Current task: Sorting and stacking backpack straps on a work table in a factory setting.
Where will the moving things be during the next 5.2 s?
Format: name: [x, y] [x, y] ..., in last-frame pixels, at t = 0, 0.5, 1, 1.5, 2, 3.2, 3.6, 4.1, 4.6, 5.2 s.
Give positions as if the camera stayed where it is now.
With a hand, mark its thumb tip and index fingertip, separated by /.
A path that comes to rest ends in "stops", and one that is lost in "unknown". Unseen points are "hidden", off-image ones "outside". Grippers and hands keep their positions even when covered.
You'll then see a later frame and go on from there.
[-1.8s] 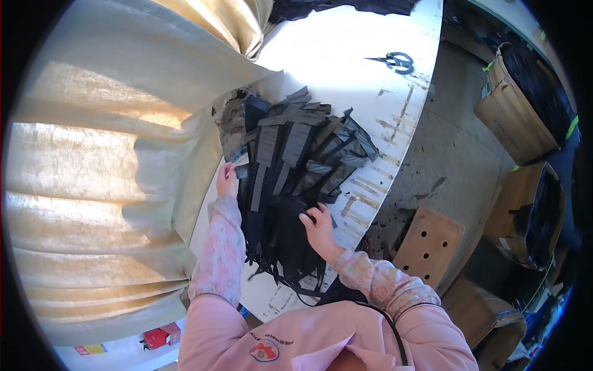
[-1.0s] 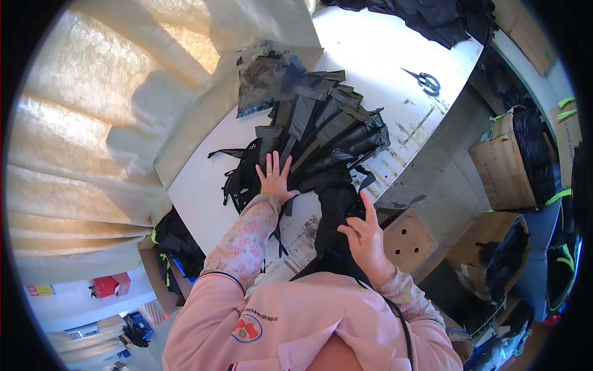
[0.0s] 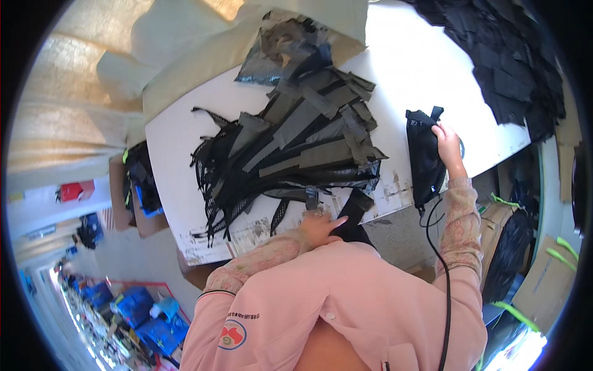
black zippered waist pouch: [425, 160] [409, 157] [415, 167] stops
pile of black and grey straps: [292, 139] [292, 139] [292, 139] [286, 175] [283, 148] [296, 196] stops
black and grey mesh strap: [350, 213] [354, 216] [158, 289] hidden hidden hidden hidden hidden hidden hidden
black and grey mesh strap: hidden hidden hidden hidden hidden [302, 240] [302, 243] [311, 253] [327, 243] [336, 262]
left hand: [339, 239]/[349, 216] [344, 234]/[351, 222] [176, 310]/[151, 328] [322, 219]/[316, 198] [328, 190]/[319, 168] [342, 224]/[335, 221] [337, 223]/[336, 219] [333, 222]/[335, 217] [336, 240]/[331, 229] [335, 247]/[334, 234]
right hand: [435, 127]/[437, 129] [411, 149]/[414, 138] [395, 243]/[395, 240] [350, 202]/[361, 180] [349, 149]/[356, 130] [346, 202]/[351, 203] [346, 210]/[342, 213] [346, 222]/[344, 220] [357, 227]/[363, 222] [322, 171]/[324, 166]

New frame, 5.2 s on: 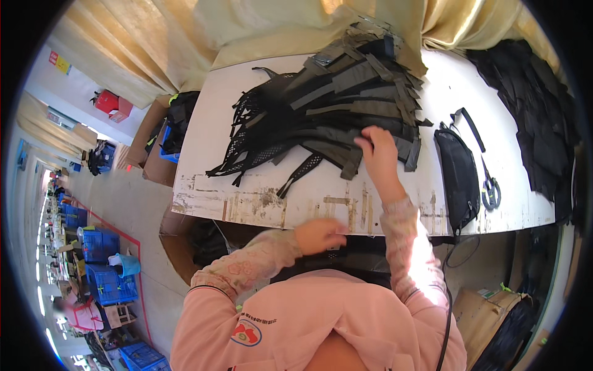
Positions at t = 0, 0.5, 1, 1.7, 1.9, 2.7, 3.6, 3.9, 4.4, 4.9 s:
black and grey mesh strap: [320, 147] [313, 180] [320, 180] [333, 199] [330, 200] [318, 246] [329, 257] stops
black and grey mesh strap: hidden [260, 187] [260, 187] [260, 187] [260, 187] [260, 187] [328, 222] [307, 211] [338, 228] [328, 236]
left hand: [343, 242]/[346, 228] [380, 186]/[378, 180] [374, 201]/[372, 194] [363, 190]/[378, 185] [368, 194]/[370, 185] [271, 244]/[272, 232] [357, 204]/[352, 198] [359, 216]/[354, 212] [352, 200]/[360, 199] [356, 210]/[355, 202]
right hand: [360, 140]/[365, 135] [390, 186]/[396, 173] [394, 176]/[395, 185] [384, 199]/[378, 197] [385, 188]/[387, 184] [402, 263]/[404, 265] [371, 199]/[369, 192] [381, 194]/[381, 203] [375, 221]/[366, 218] [374, 211]/[375, 201]

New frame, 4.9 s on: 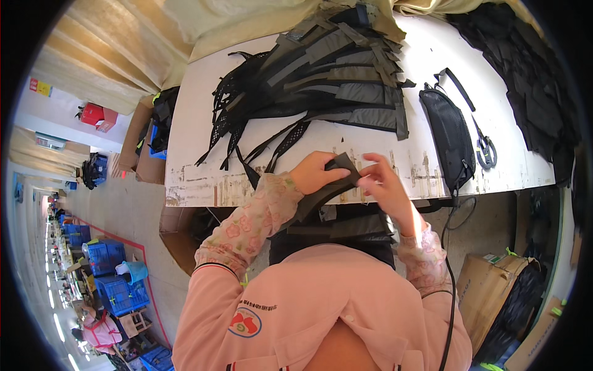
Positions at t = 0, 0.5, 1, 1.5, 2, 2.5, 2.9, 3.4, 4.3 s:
black and grey mesh strap: [313, 201] [318, 235] [329, 229] [329, 229] [329, 229] [329, 229] [329, 229] [329, 229] hidden
black and grey mesh strap: [332, 117] [332, 117] [310, 126] [322, 188] [298, 179] [321, 191] [317, 199] [316, 197] [331, 230]
left hand: [346, 177]/[345, 170] [300, 248]/[293, 244] [337, 195]/[334, 177] [366, 163]/[358, 158] [360, 186]/[352, 179] [349, 166]/[356, 163] [353, 182]/[354, 174] [352, 161]/[350, 176] [349, 212]/[351, 203]
right hand: [364, 176]/[365, 167] [406, 209]/[411, 210] [384, 144]/[392, 131] [373, 164]/[380, 149] [375, 159]/[375, 167] [362, 194]/[350, 188] [369, 174]/[371, 171] [393, 161]/[391, 168] [390, 97]/[402, 92]

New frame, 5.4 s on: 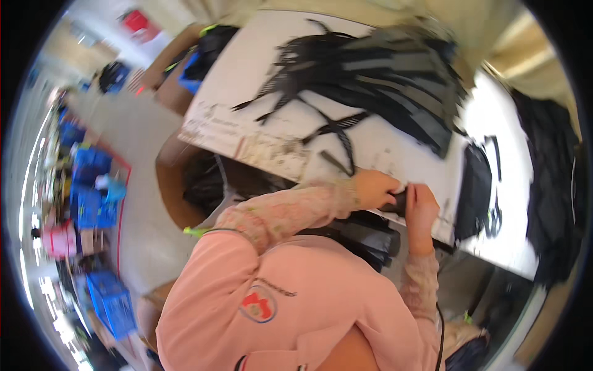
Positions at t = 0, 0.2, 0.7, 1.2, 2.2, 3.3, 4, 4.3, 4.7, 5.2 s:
black and grey mesh strap: [352, 172] [349, 168] [363, 160] [357, 191] hidden hidden hidden hidden hidden hidden
black and grey mesh strap: hidden hidden hidden hidden hidden [367, 185] [378, 193] [377, 193] [366, 194] [346, 226]
left hand: [394, 203]/[388, 194] [394, 207]/[392, 199] [394, 187]/[402, 188] [393, 193]/[393, 184] [386, 117]/[392, 102] [398, 190]/[393, 182] [395, 186]/[404, 187] [398, 182]/[407, 180] [402, 186]/[392, 184] [295, 223]/[296, 208]
right hand: [411, 186]/[414, 188] [420, 185]/[417, 197] [405, 216]/[397, 209] [417, 194]/[417, 190] [459, 145]/[461, 146] [408, 188]/[411, 184] [405, 208]/[399, 201] [410, 209]/[410, 202] [424, 192]/[425, 187] [382, 258]/[388, 256]

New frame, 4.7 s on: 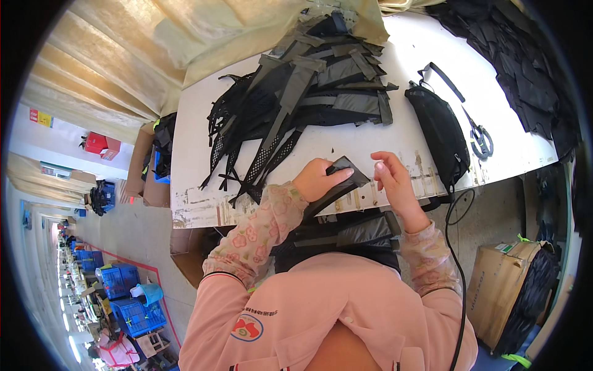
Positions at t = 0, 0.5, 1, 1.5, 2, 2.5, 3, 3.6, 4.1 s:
black and grey mesh strap: [317, 204] [332, 236] [335, 242] stops
black and grey mesh strap: [281, 121] [281, 121] [284, 118] [348, 202] [341, 198] [331, 207] [342, 220] [332, 217] [331, 218]
left hand: [350, 176]/[345, 179] [292, 256]/[288, 243] [276, 131]/[263, 117] [313, 205]/[322, 193] [316, 208]/[325, 186] [354, 178]/[350, 172] [357, 199]/[351, 193] [345, 190]/[351, 185] [342, 186]/[351, 183]
right hand: [376, 166]/[376, 161] [386, 244]/[392, 239] [385, 239]/[393, 235] [367, 167]/[376, 146] [375, 174]/[379, 161] [367, 180]/[365, 158] [369, 169]/[373, 173] [364, 211]/[346, 203] [358, 208]/[348, 209]

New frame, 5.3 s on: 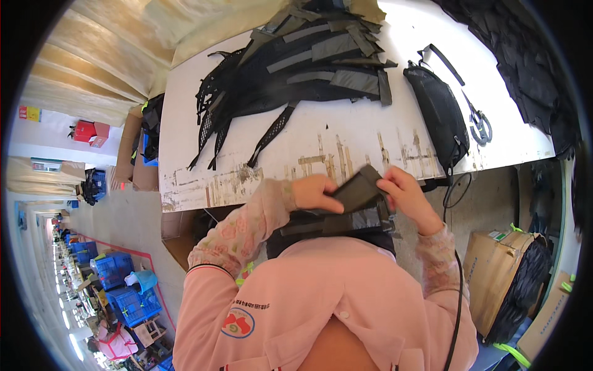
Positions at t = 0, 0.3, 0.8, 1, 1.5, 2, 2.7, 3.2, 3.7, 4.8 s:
black and grey mesh strap: [338, 199] [334, 221] [328, 225] [328, 225] [328, 225] [328, 225] [328, 225] [328, 225] [328, 225] hidden
black and grey mesh strap: [315, 78] [315, 78] [310, 82] [305, 100] [313, 166] [305, 164] [314, 182] [313, 190] [313, 197] [327, 223]
left hand: [337, 214]/[336, 206] [323, 226]/[318, 219] [335, 177]/[337, 162] [348, 122]/[351, 102] [363, 151]/[353, 146] [358, 180]/[353, 176] [339, 156]/[351, 153] [350, 161]/[343, 163] [349, 195]/[350, 181] [338, 127]/[338, 105]
right hand: [379, 187]/[383, 191] [398, 206]/[405, 204] [383, 93]/[393, 82] [376, 137]/[384, 117] [373, 149]/[372, 133] [370, 147]/[375, 155] [369, 171]/[364, 172] [369, 160]/[365, 157] [357, 160]/[356, 164] [365, 92]/[378, 81]

